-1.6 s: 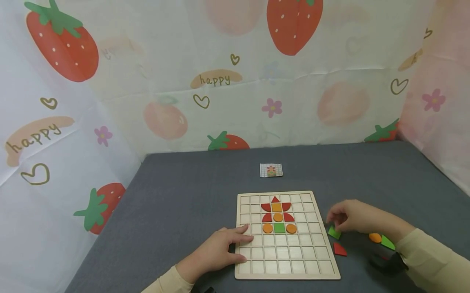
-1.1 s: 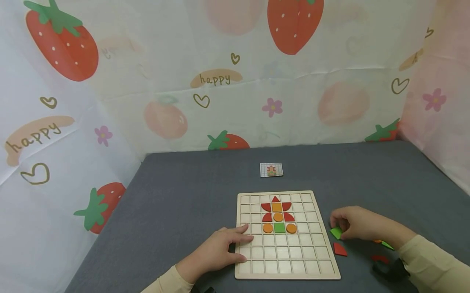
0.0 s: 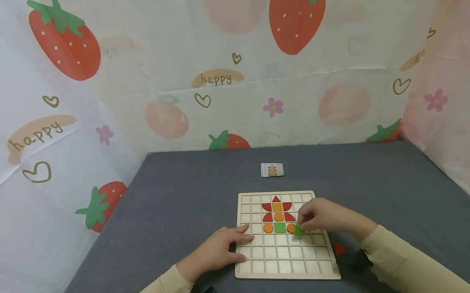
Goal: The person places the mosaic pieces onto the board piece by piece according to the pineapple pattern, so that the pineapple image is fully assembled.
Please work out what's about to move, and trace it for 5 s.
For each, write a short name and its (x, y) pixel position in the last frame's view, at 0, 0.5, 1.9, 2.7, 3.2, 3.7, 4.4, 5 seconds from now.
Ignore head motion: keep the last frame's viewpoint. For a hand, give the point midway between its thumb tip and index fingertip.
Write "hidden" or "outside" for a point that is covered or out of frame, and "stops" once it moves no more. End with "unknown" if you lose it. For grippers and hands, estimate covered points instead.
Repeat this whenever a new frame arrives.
green square tile: (299, 230) (283, 232) (268, 239) stops
orange round tile: (376, 238) (376, 238) (376, 238) (376, 238) (376, 238) (376, 238) (375, 238) (347, 223)
right hand: (294, 223) (280, 224) (265, 227) (274, 222) (302, 212) (341, 218) (363, 232) (336, 219)

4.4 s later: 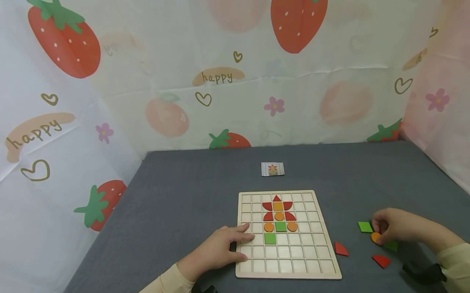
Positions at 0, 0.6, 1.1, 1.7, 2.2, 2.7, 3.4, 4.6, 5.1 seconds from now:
orange round tile: (377, 238) (349, 223) (304, 222) (282, 233) (282, 238) stops
green square tile: (365, 226) (365, 226) (365, 226) (365, 226) (365, 226) (365, 226) (365, 226) (365, 227) (347, 223)
right hand: (364, 232) (337, 219) (297, 215) (277, 224) (277, 229) (279, 227) (320, 210) (353, 222) (336, 217)

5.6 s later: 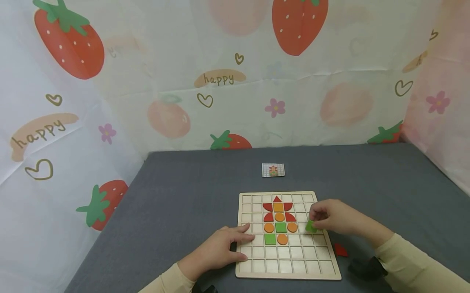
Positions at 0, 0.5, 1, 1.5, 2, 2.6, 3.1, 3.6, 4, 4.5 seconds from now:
green square tile: (311, 226) (295, 235) stops
red quarter-circle tile: (340, 251) (340, 251) (340, 251) (340, 251) (340, 251) (340, 251) (339, 250) (340, 243) (330, 233) (309, 230)
right hand: (304, 219) (289, 226) (288, 229) (289, 231) (290, 231) (321, 229) (328, 245) (328, 238) (315, 229) (296, 223)

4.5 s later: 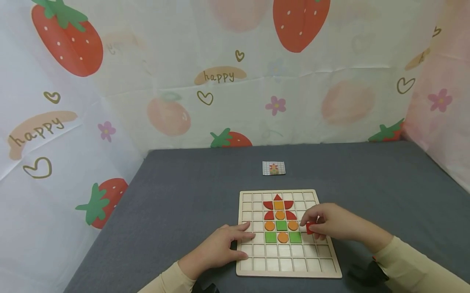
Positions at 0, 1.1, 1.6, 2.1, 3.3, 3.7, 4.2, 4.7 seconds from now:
red quarter-circle tile: (310, 229) (271, 248) stops
right hand: (297, 222) (268, 239) (268, 241) (267, 241) (276, 235) (300, 223) (343, 226) (371, 233)

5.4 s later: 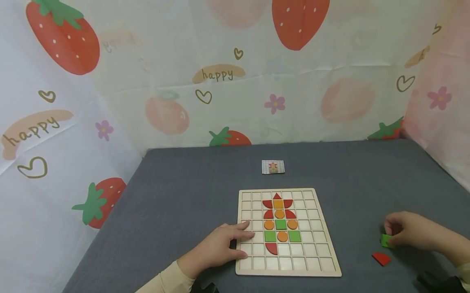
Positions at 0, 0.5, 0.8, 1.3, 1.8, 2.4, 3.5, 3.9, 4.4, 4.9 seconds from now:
green square tile: (387, 241) (336, 228) (305, 233) (284, 244) (284, 247) stops
red quarter-circle tile: (381, 259) (381, 259) (381, 259) (381, 259) (381, 259) (381, 259) (381, 259) (381, 259) (378, 258) (350, 240)
right hand: (374, 232) (326, 220) (299, 225) (280, 233) (280, 235) (280, 241) (332, 233) (359, 242) (367, 251) (333, 232)

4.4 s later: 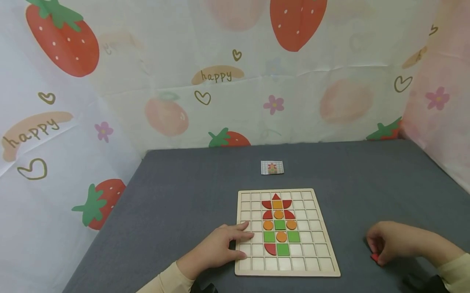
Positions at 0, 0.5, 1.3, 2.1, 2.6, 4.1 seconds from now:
red quarter-circle tile: (376, 257) (348, 239) (297, 244) (293, 247) stops
right hand: (365, 251) (332, 232) (290, 235) (290, 240) (284, 242) (288, 243)

